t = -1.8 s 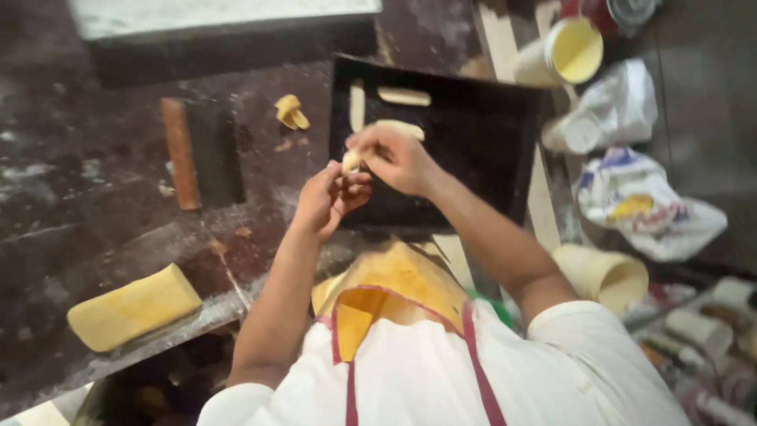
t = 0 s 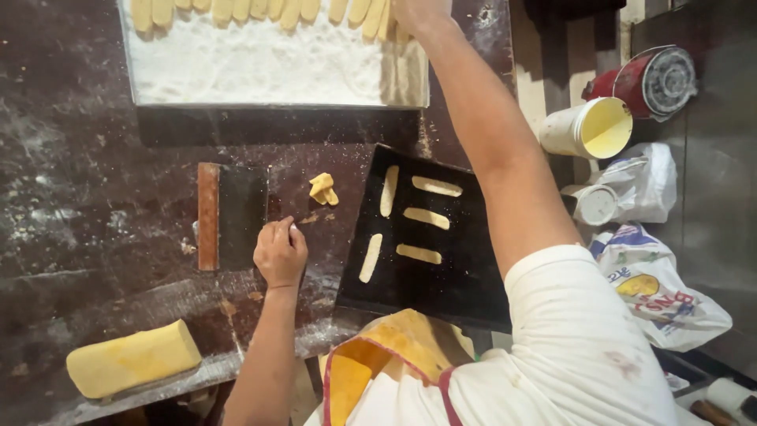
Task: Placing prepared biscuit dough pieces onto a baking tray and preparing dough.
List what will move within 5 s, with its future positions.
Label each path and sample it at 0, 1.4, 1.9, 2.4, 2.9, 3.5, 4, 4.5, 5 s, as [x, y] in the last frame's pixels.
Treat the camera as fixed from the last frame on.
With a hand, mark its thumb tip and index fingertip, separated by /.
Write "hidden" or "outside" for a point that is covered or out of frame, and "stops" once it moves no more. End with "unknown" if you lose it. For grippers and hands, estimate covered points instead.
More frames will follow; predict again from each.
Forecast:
biscuit dough strip: [419, 253] [419, 253] [419, 253] [419, 253] [436, 253] [426, 250] stops
biscuit dough strip: hidden [341, 113] [421, 283] [427, 290] [413, 282] stops
biscuit dough strip: [427, 218] [427, 218] [427, 218] [427, 218] [427, 218] [449, 224] [435, 213] stops
left hand: [290, 225]/[290, 218] [300, 225]/[301, 219] [408, 286]/[411, 278] [413, 294]/[418, 279] [431, 266]/[446, 253] [442, 239]/[459, 221] [299, 196]/[297, 187] [318, 200]/[316, 194] [442, 273]/[453, 274]
right hand: [395, 5]/[403, 14] [354, 126]/[354, 113] [447, 300]/[436, 279] [452, 310]/[453, 297] [451, 276]/[455, 256] [468, 240]/[471, 223] unknown

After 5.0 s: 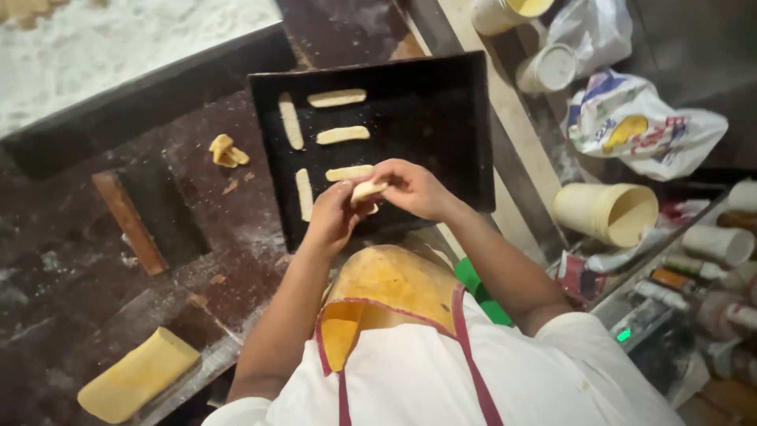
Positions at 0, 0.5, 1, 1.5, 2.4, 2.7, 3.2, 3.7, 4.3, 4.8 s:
biscuit dough strip: [368, 191] [390, 105] [385, 106] [382, 63] stops
biscuit dough strip: hidden hidden hidden hidden outside [270, 152] [395, 120] [396, 91] [385, 75] [385, 75]
left hand: [349, 181]/[363, 179] [381, 106]/[382, 95] [350, 119]/[347, 97] [160, 200]/[152, 193] [155, 189]/[148, 187] [216, 179]/[230, 170] [379, 122]/[381, 116] [375, 100]/[376, 85] [182, 162]/[175, 152] [177, 149]/[170, 140]
right hand: [382, 187]/[372, 177] [416, 101]/[413, 86] [417, 100]/[415, 79] [268, 9]/outside outside [267, 142]/[253, 135] [417, 113]/[409, 102] [426, 91]/[423, 74] outside unknown

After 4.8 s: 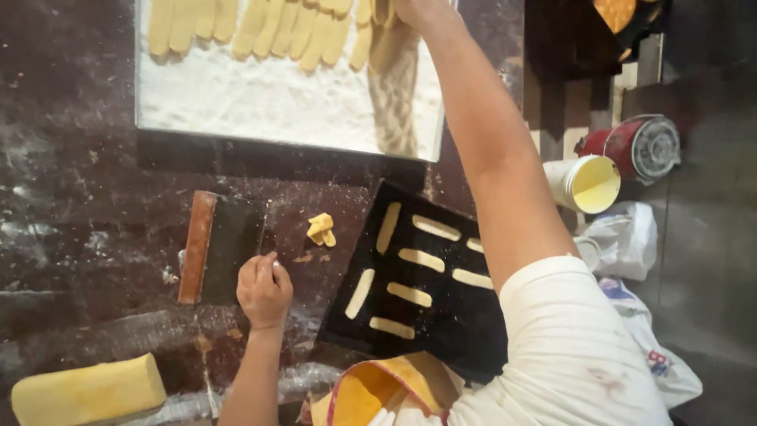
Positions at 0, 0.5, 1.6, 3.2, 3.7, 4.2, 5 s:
biscuit dough strip: hidden [385, 20] [380, 122] [467, 298] stops
left hand: [273, 264]/[272, 254] [275, 262]/[275, 253] [299, 268]/[293, 260] [281, 273]/[278, 263] [275, 245]/[273, 238] [277, 244]/[276, 237] [284, 250]/[280, 246]

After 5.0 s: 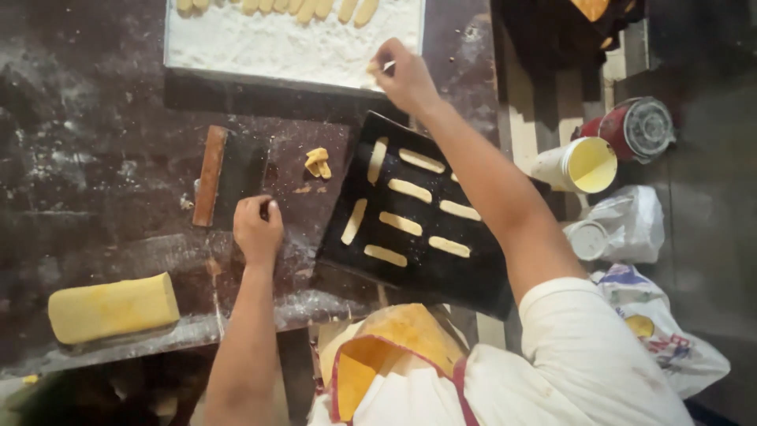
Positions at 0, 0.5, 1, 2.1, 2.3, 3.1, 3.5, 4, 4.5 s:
biscuit dough strip: [376, 70] [451, 285] [480, 323] [475, 329] [474, 329] [481, 329] [483, 330] [486, 343] [486, 343]
left hand: [272, 202]/[268, 199] [428, 276]/[436, 273] [455, 312]/[459, 300] [404, 325]/[414, 312] [372, 320]/[379, 311] [323, 316]/[327, 306] [324, 318]/[328, 307] [316, 300]/[317, 292] [317, 290]/[317, 281]
right hand: [378, 72]/[383, 61] [472, 299]/[463, 282] [513, 335]/[513, 319] [479, 341]/[483, 325] [479, 337]/[481, 325] [489, 332]/[490, 327] [489, 331]/[491, 329] [474, 214]/[472, 207] [423, 59]/[426, 59]

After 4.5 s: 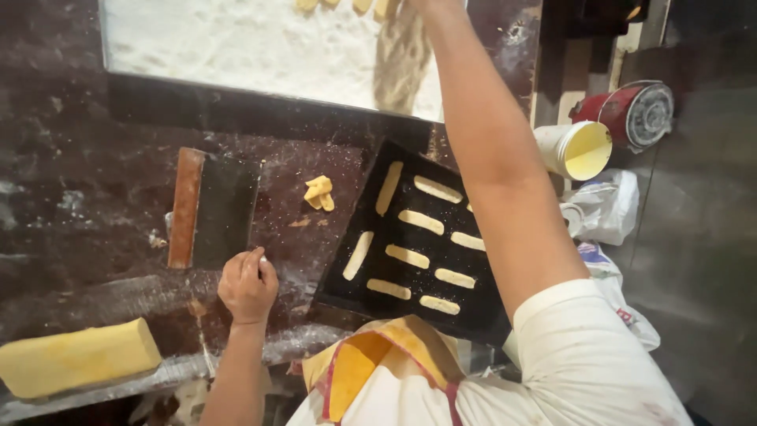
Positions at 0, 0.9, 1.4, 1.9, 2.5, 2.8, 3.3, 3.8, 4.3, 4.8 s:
biscuit dough strip: hidden [398, 292] [506, 282] [530, 258] [512, 243] stops
biscuit dough strip: [438, 189] [438, 189] [438, 189] [438, 189] [438, 189] [438, 189] [438, 189] [438, 189] [438, 189] [413, 185]
biscuit dough strip: [389, 188] [389, 188] [389, 188] [389, 188] [389, 188] [389, 188] [351, 172] [355, 165] stops
biscuit dough strip: [357, 256] [357, 256] [357, 256] [357, 256] [357, 256] [357, 256] [357, 256] [357, 256] [323, 249] [328, 246]
left hand: [260, 258]/[259, 249] [382, 269]/[405, 283] [499, 284]/[499, 274] [516, 253]/[522, 241] [212, 265]/[204, 256] [222, 263]/[212, 252] [226, 255]/[222, 244] [232, 252]/[230, 243] [237, 252]/[234, 243] [242, 253]/[239, 244]
right hand: outside [433, 308]/[431, 301] [538, 300]/[542, 288] [558, 275]/[574, 263] [427, 254]/[431, 240] [359, 231]/[365, 206] [352, 184]/[368, 158] [356, 226]/[362, 201] [331, 255]/[340, 226] [429, 204]/[435, 182]

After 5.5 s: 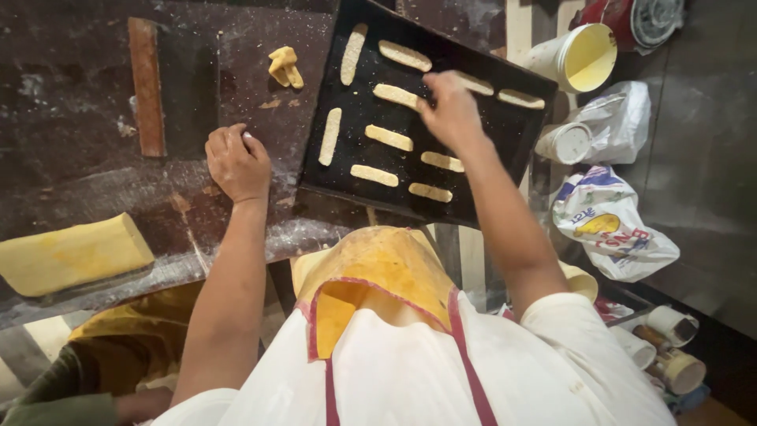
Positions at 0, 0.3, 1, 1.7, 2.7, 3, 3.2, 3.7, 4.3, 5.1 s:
right hand: [420, 103]/[426, 80] [405, 102]/[403, 85] [389, 102]/[389, 85] [399, 145]/[404, 124] [376, 182]/[375, 170] [372, 189]/[371, 167] [417, 190]/[422, 177] [430, 207]/[433, 193] [447, 174]/[454, 156] [453, 128]/[460, 113]

